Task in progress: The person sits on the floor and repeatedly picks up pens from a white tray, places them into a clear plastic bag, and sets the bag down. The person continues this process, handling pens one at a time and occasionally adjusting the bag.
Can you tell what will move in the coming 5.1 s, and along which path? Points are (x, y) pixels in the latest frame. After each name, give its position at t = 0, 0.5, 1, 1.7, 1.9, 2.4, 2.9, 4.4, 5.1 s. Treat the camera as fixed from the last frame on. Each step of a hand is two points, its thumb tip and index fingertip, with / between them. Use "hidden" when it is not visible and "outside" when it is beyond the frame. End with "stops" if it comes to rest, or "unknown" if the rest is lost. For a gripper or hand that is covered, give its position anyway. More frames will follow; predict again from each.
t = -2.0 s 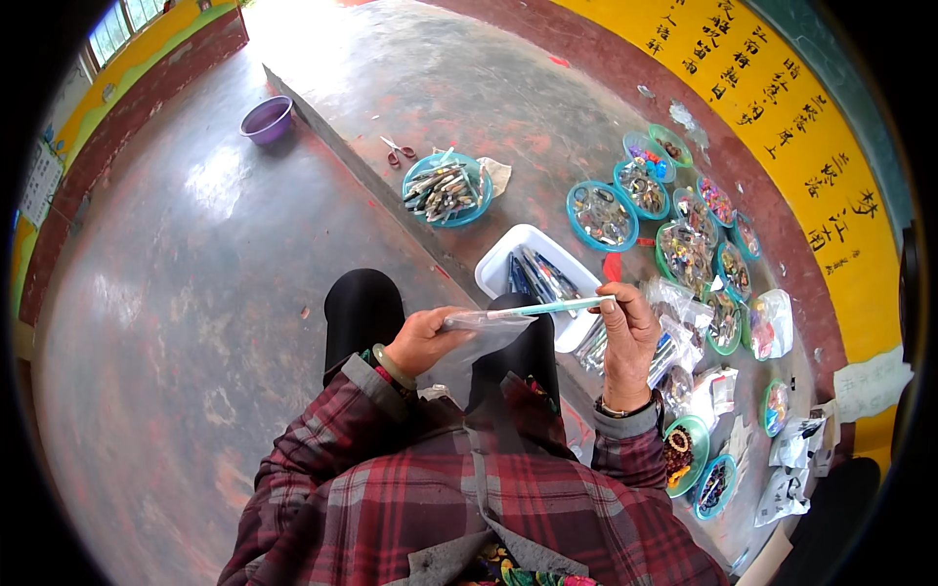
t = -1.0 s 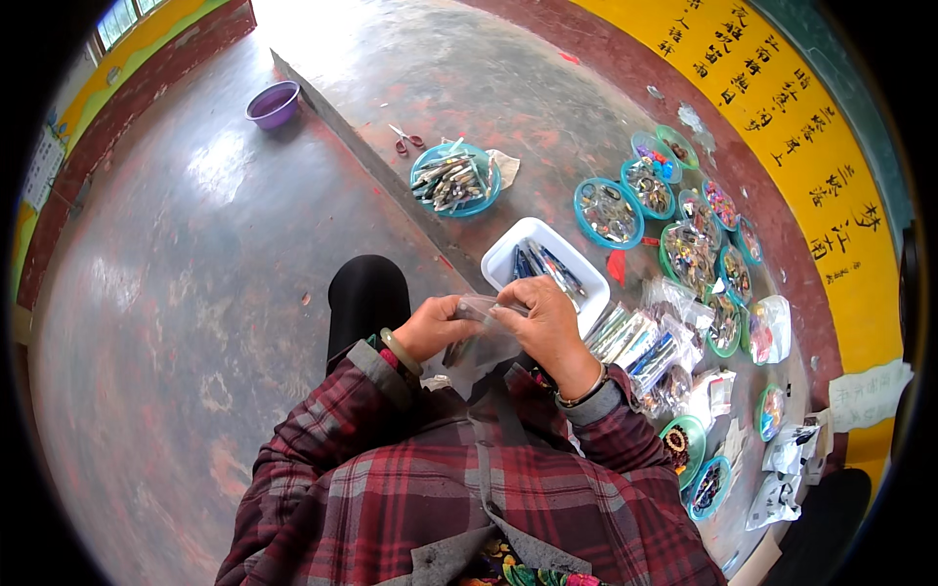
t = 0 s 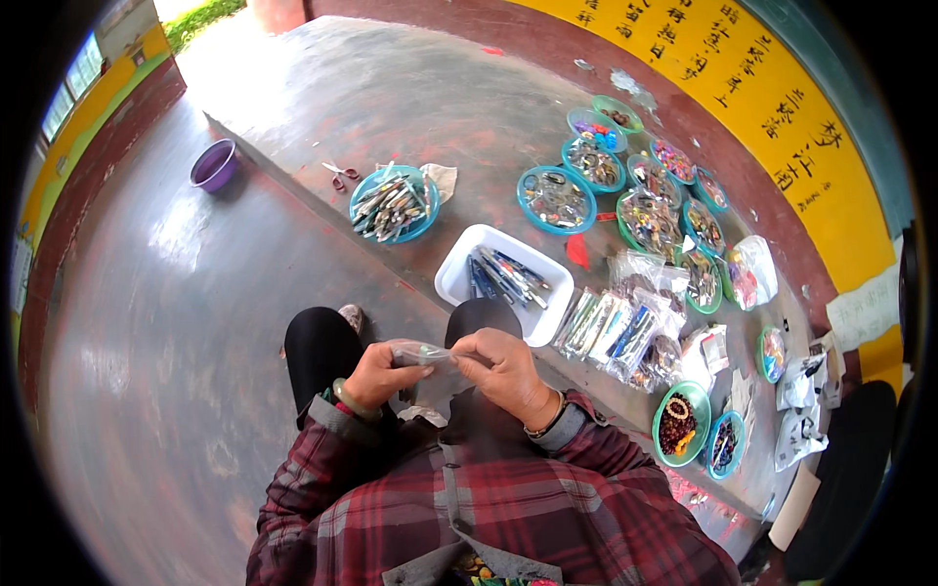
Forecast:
clear plastic zip bag: (422, 360) (419, 351) (415, 348) (431, 350) (446, 352) (451, 360) (449, 366) (431, 378) (395, 349)
dark blue pen: hidden hidden hidden (537, 289) (541, 295) (502, 325) (456, 344) hidden hidden
left hand: (426, 373)/(433, 359) (408, 350)/(416, 335) (400, 349)/(409, 337) (420, 351)/(427, 335) (431, 357)/(437, 342) (438, 365)/(442, 349) (440, 364)/(448, 346) (434, 392)/(443, 361) (392, 358)/(395, 338)
right hand: (458, 361)/(458, 354) (541, 296)/(542, 292) (514, 297)/(522, 291) (578, 286)/(577, 280) (603, 285)/(597, 276) (546, 312)/(542, 297) (479, 324)/(477, 315) (458, 369)/(455, 360) (511, 307)/(512, 309)

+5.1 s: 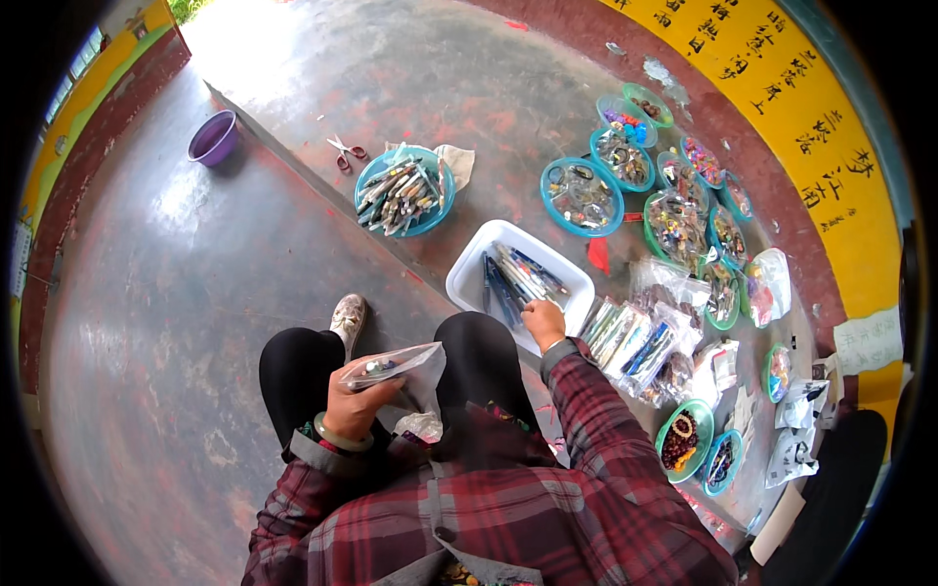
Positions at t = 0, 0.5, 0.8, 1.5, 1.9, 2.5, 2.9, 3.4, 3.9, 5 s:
clear plastic zip bag: (402, 375) (408, 372) (413, 370) (417, 368) (417, 370) (455, 379) (465, 396) (461, 395) (462, 396) (441, 449)
dark blue pen: hidden hidden hidden hidden (502, 290) (557, 331) (538, 378) (513, 384) (519, 330) (504, 422)
left hand: (397, 385)/(402, 362) (403, 380)/(407, 360) (407, 378)/(413, 356) (414, 374)/(419, 354) (413, 378)/(420, 354) (446, 386)/(453, 365) (459, 398)/(468, 375) (458, 396)/(468, 372) (451, 395)/(464, 369) (434, 448)/(442, 431)
right hand: (526, 310)/(525, 311) (519, 316)/(522, 316) (519, 318)/(523, 316) (499, 319)/(506, 317) (508, 308)/(507, 313) (615, 331)/(611, 319) (596, 366)/(592, 355) (560, 361)/(557, 347) (586, 316)/(575, 308) (540, 434)/(541, 412)

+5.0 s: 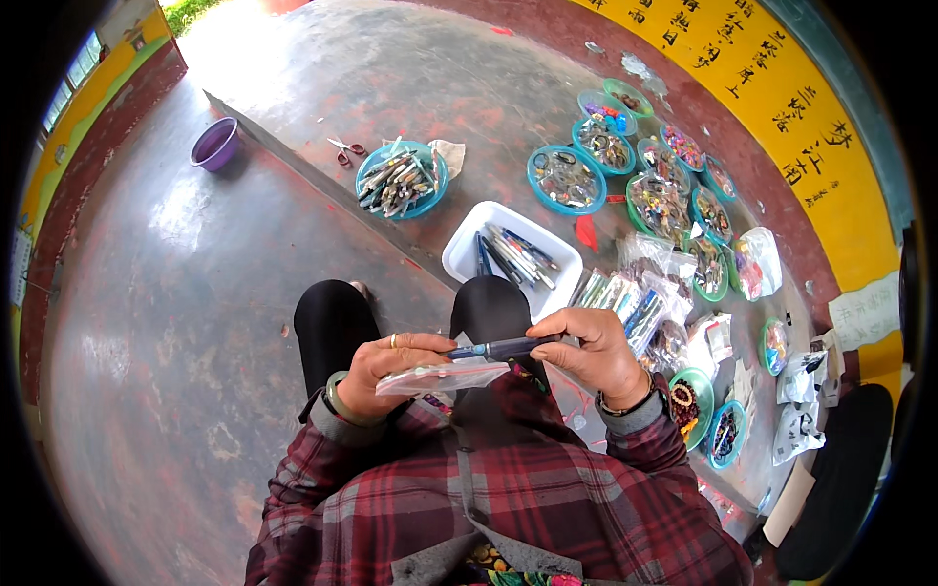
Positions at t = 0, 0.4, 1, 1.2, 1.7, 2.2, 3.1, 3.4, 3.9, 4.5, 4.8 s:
clear plastic zip bag: (443, 381) (443, 390) (445, 392) (440, 388) (446, 350) (462, 361) (444, 356) (434, 342) (436, 334) (427, 333) (402, 323)
dark blue pen: (501, 349) (497, 352) (502, 359) (498, 364) (549, 293) (523, 315) hidden hidden hidden hidden hidden
left hand: (436, 380)/(444, 363) (437, 392)/(442, 372) (437, 397)/(442, 377) (436, 395)/(442, 375) (437, 356)/(446, 329) (454, 362)/(464, 340) (438, 342)/(450, 325) (420, 330)/(435, 308) (389, 359)/(422, 273) (409, 340)/(418, 299) (378, 326)/(388, 295)
right hand: (536, 359)/(535, 337) (530, 359)/(530, 345) (533, 373)/(527, 350) (526, 379)/(521, 346) (604, 289)/(600, 279) (563, 292)/(557, 283) (463, 325)/(459, 315) (461, 314)/(457, 303) (471, 292)/(465, 292) (458, 296)/(458, 292) (553, 241)/(549, 239)

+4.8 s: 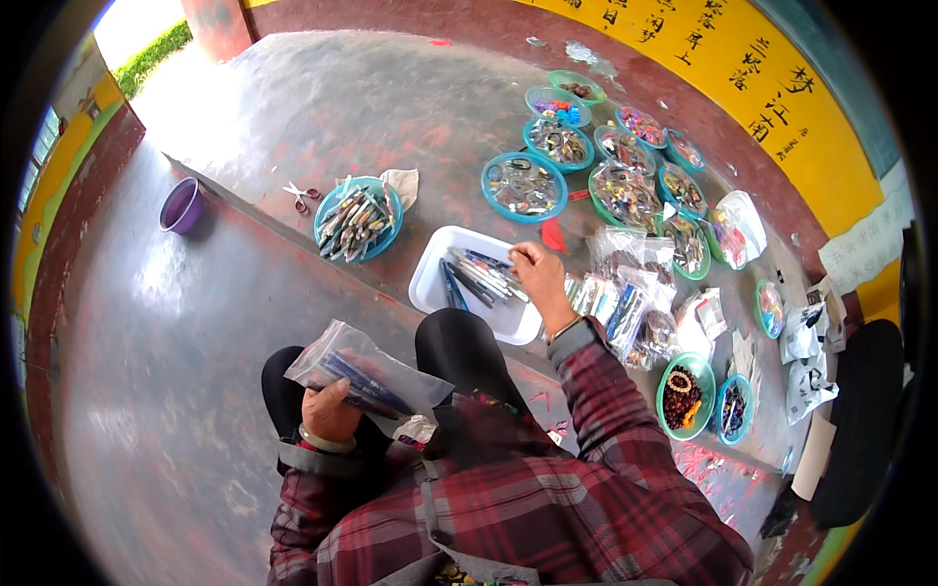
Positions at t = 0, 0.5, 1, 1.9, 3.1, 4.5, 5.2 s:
clear plastic zip bag: (366, 378) (373, 370) (378, 367) (427, 381) (415, 382) (368, 364) (370, 358)
white patterned pen: hidden hidden (501, 284) (460, 309) (432, 375) hidden hidden
left hand: (343, 386)/(349, 352) (355, 382)/(359, 354) (365, 376)/(370, 346) (416, 384)/(429, 358) (403, 368)/(416, 347) (335, 376)/(349, 346) (346, 370)/(358, 343)
right hand: (512, 259)/(509, 257) (516, 297)/(516, 300) (522, 299)/(526, 296) (515, 261)/(503, 242) (422, 348)/(420, 337) (507, 288)/(508, 288) (498, 304)/(502, 302)

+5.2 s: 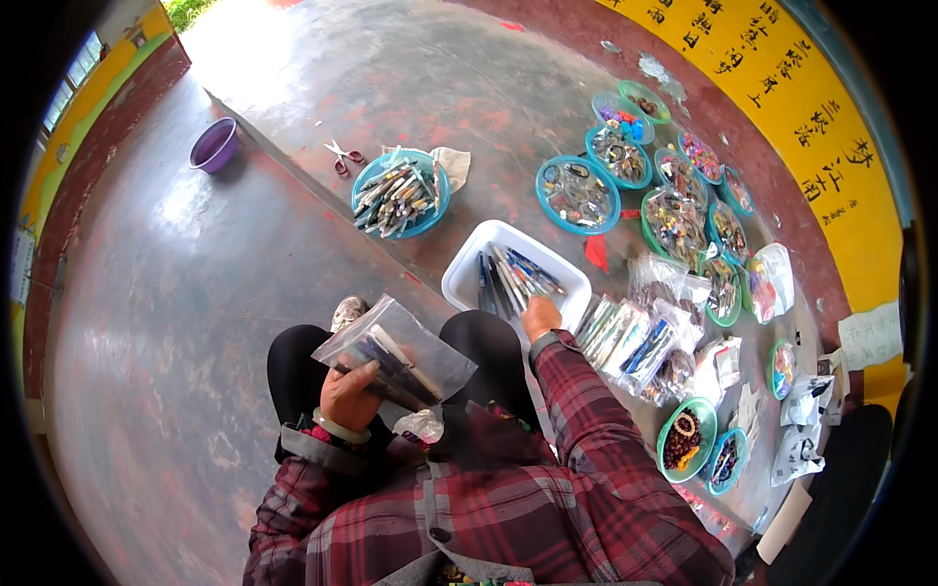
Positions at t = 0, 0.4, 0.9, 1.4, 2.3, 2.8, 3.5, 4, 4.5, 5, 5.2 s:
clear plastic zip bag: (396, 356) (405, 360) (444, 382) (444, 384) (445, 387) (446, 387) (441, 383) (446, 384) (438, 384) (433, 387) (433, 396)
white translucent pen: (516, 287) (538, 290) (543, 300) (473, 337) (460, 356) (456, 361) (475, 340) (462, 356) (453, 389) stops
left hand: (369, 367)/(385, 337) (386, 367)/(402, 338) (431, 379)/(449, 358) (428, 379)/(448, 352) (433, 375)/(452, 354) (436, 377)/(453, 355) (430, 370)/(447, 352) (431, 370)/(449, 354) (424, 365)/(442, 347) (412, 377)/(433, 346) (410, 393)/(432, 351)
right hand: (527, 308)/(531, 307) (559, 294)/(561, 294) (610, 270)/(607, 251) (510, 296)/(504, 278) (471, 309)/(468, 292) (466, 317)/(461, 301) (489, 286)/(497, 268) (472, 305)/(473, 302) (470, 346)/(461, 329) (459, 357)/(460, 348) (457, 366)/(465, 359)

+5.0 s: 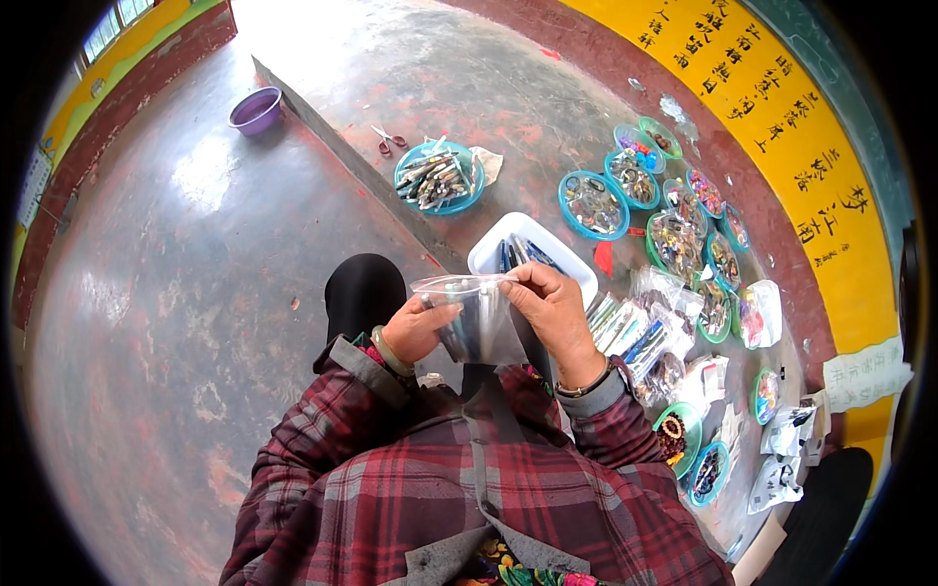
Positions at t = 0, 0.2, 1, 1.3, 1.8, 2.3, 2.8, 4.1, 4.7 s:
clear plastic zip bag: (472, 318) (475, 320) (487, 334) (477, 346) (438, 294) (433, 259) (441, 265) (464, 279) (487, 303)
pale blue-gray pen: hidden hidden hidden hidden hidden hidden (539, 282) (535, 352) (551, 278)
left hand: (453, 307)/(474, 287) (453, 317)/(475, 287) (458, 336)/(488, 292) (443, 352)/(479, 311) (427, 295)/(432, 255) (421, 260)/(428, 250) (433, 268)/(438, 251) (456, 280)/(461, 267) (478, 312)/(489, 284)
right hand: (504, 286)/(504, 283) (507, 286)/(512, 285) (507, 295)/(513, 290) (495, 310)/(503, 303) (572, 261)/(566, 260) (531, 302)/(534, 301) (540, 301)/(542, 302) (541, 385)/(528, 367) (599, 279)/(593, 262)

